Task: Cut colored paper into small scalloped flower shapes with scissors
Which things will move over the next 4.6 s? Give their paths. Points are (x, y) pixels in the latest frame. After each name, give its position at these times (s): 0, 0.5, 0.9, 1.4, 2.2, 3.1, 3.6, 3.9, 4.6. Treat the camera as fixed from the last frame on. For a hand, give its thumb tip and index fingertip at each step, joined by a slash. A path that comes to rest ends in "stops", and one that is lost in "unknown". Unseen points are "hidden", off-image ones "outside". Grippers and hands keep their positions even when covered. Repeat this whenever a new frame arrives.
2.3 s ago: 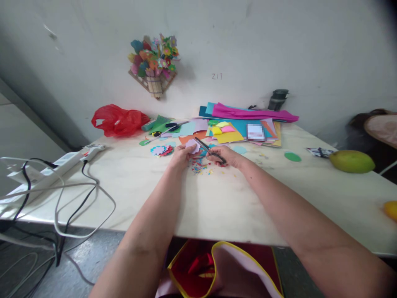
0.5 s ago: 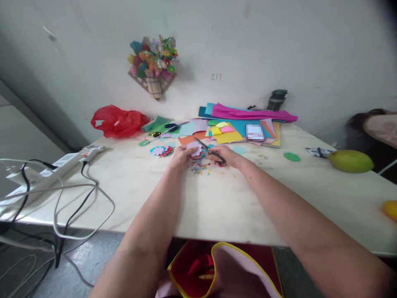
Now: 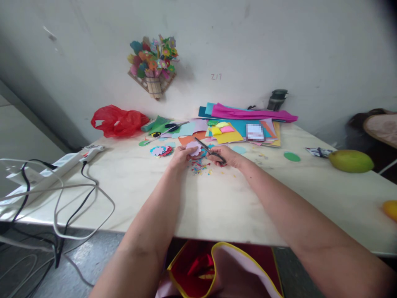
right hand: (206, 160)/(208, 157) (205, 160)/(208, 158) (206, 160)/(208, 158) (206, 161)/(208, 158) (207, 159)/(209, 158) (205, 158)/(209, 158) (204, 157)/(208, 158) (203, 158)/(207, 157) (205, 152)/(209, 153)

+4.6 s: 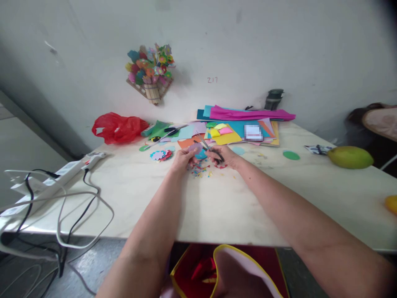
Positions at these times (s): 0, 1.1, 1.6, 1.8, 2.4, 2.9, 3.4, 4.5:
pale pink scalloped paper flower: (195, 149) (203, 154) (199, 149) (196, 148) (194, 147) (194, 148) (195, 149) (192, 148)
left hand: (199, 150)/(198, 155) (202, 152)/(202, 153) (200, 151)/(197, 151) (198, 149)/(195, 151) (196, 148)/(193, 148) stops
right hand: (204, 155)/(208, 155) (207, 154)/(208, 146) (206, 151)/(208, 150) (206, 153)/(209, 156) (203, 155)/(210, 159) (203, 156)/(208, 159) stops

